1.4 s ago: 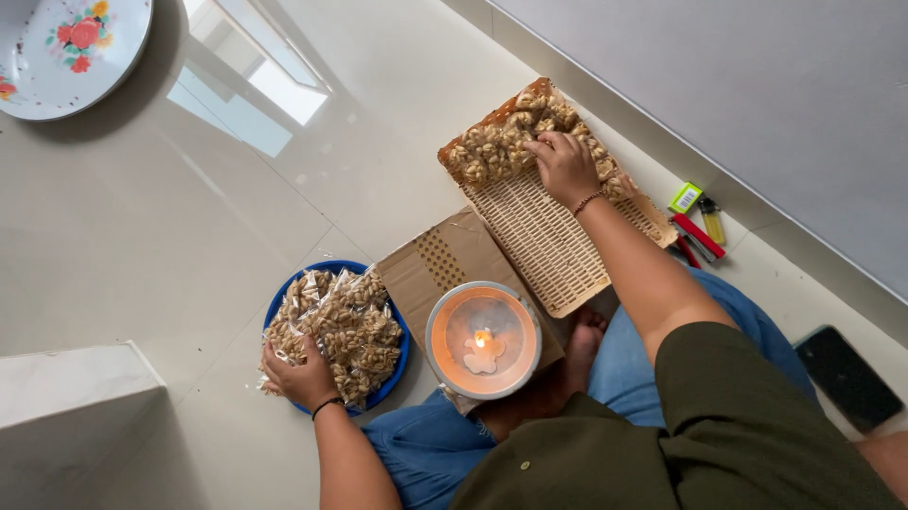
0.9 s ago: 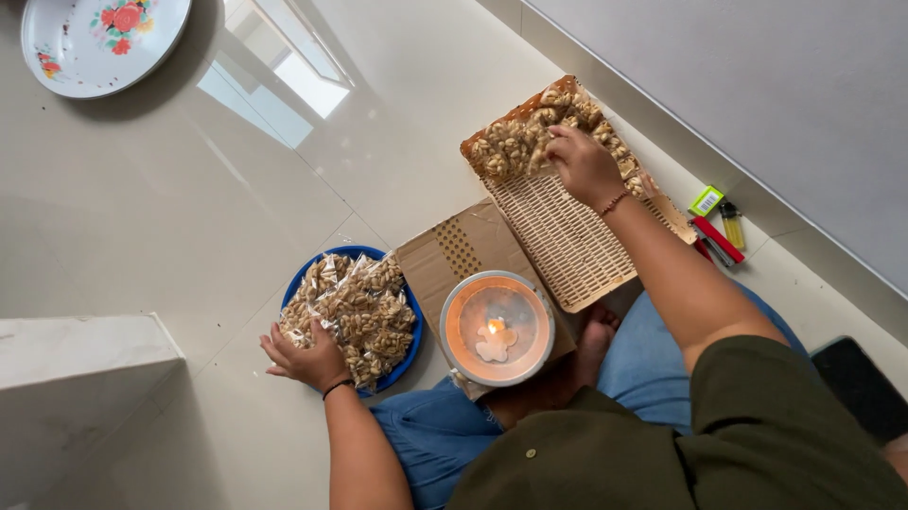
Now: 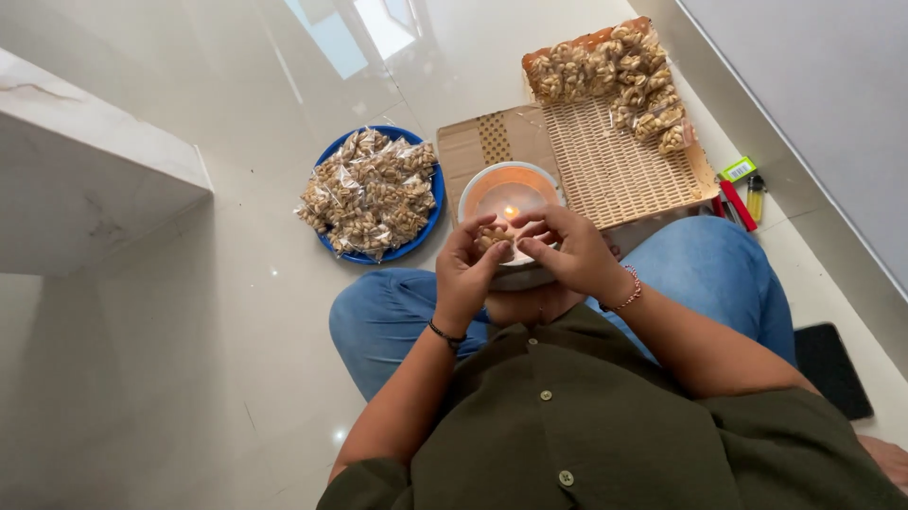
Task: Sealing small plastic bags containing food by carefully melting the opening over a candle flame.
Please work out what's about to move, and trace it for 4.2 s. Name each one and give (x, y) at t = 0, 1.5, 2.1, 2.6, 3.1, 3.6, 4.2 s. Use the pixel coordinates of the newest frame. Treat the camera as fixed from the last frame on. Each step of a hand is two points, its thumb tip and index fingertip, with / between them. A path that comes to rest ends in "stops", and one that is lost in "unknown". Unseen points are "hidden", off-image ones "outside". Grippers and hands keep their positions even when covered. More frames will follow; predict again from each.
small clear plastic bag of snacks: (494, 239) (511, 252) (512, 261) (513, 256) (507, 248) stops
left hand: (507, 243)/(492, 213) (494, 229)/(498, 235) (498, 235)/(499, 236) (500, 232)/(499, 232) (493, 226)/(496, 227) stops
right hand: (519, 243)/(514, 222) (521, 226)/(515, 226) (516, 233)/(519, 236) (521, 227)/(526, 232) stops

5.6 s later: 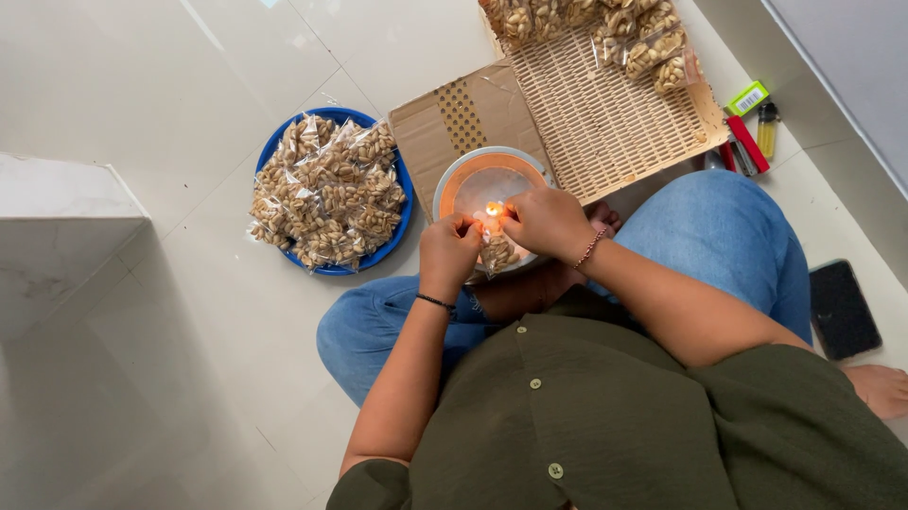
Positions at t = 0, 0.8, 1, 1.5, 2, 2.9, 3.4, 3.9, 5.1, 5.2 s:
small clear plastic bag of snacks: (498, 251) (496, 253) (501, 251) (497, 262) (511, 293) (517, 290) (521, 274) (523, 252) (521, 244) (519, 243)
left hand: (474, 227)/(478, 228) (471, 230)/(475, 230) (476, 229)/(480, 229) (477, 238)/(479, 237) (496, 280)/(498, 279) (499, 267)/(496, 264) (497, 252)/(498, 248) (495, 232)/(496, 234) stops
right hand: (509, 220)/(528, 230) (506, 220)/(524, 231) (512, 219)/(528, 229) (508, 236)/(522, 239) (515, 275)/(516, 274) (514, 276)/(517, 273) (514, 249)/(519, 249) (517, 224)/(526, 228) (520, 205)/(534, 211) (517, 206)/(530, 212)

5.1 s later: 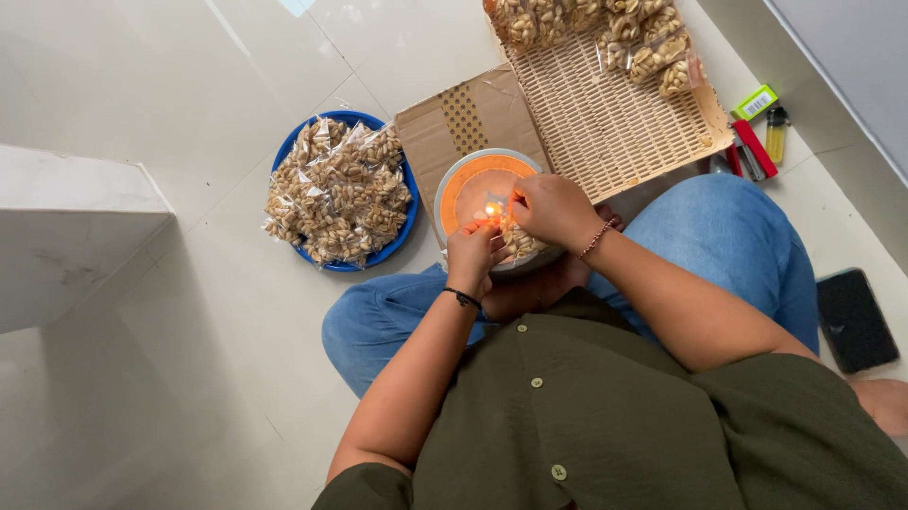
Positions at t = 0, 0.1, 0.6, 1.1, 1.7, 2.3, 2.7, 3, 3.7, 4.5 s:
small clear plastic bag of snacks: (519, 241) (517, 240) (517, 242) (517, 257) (502, 287) (503, 282) (501, 274) (501, 261) (488, 267) (482, 264)
left hand: (494, 227)/(497, 227) (493, 228)/(495, 229) (491, 227)/(494, 230) (490, 240)/(493, 239) (487, 271)/(490, 270) (492, 273)/(486, 256) (487, 257)/(480, 248) (512, 277)/(487, 241) (484, 273)/(475, 252) (500, 280)/(487, 250)
right hand: (517, 203)/(532, 209) (515, 203)/(528, 209) (515, 204)/(526, 211) (510, 224)/(517, 227) (496, 284)/(501, 270) (501, 274)/(497, 260) (501, 259)/(503, 254) (496, 259)/(503, 252) (500, 289)/(492, 259) (494, 284)/(496, 266)

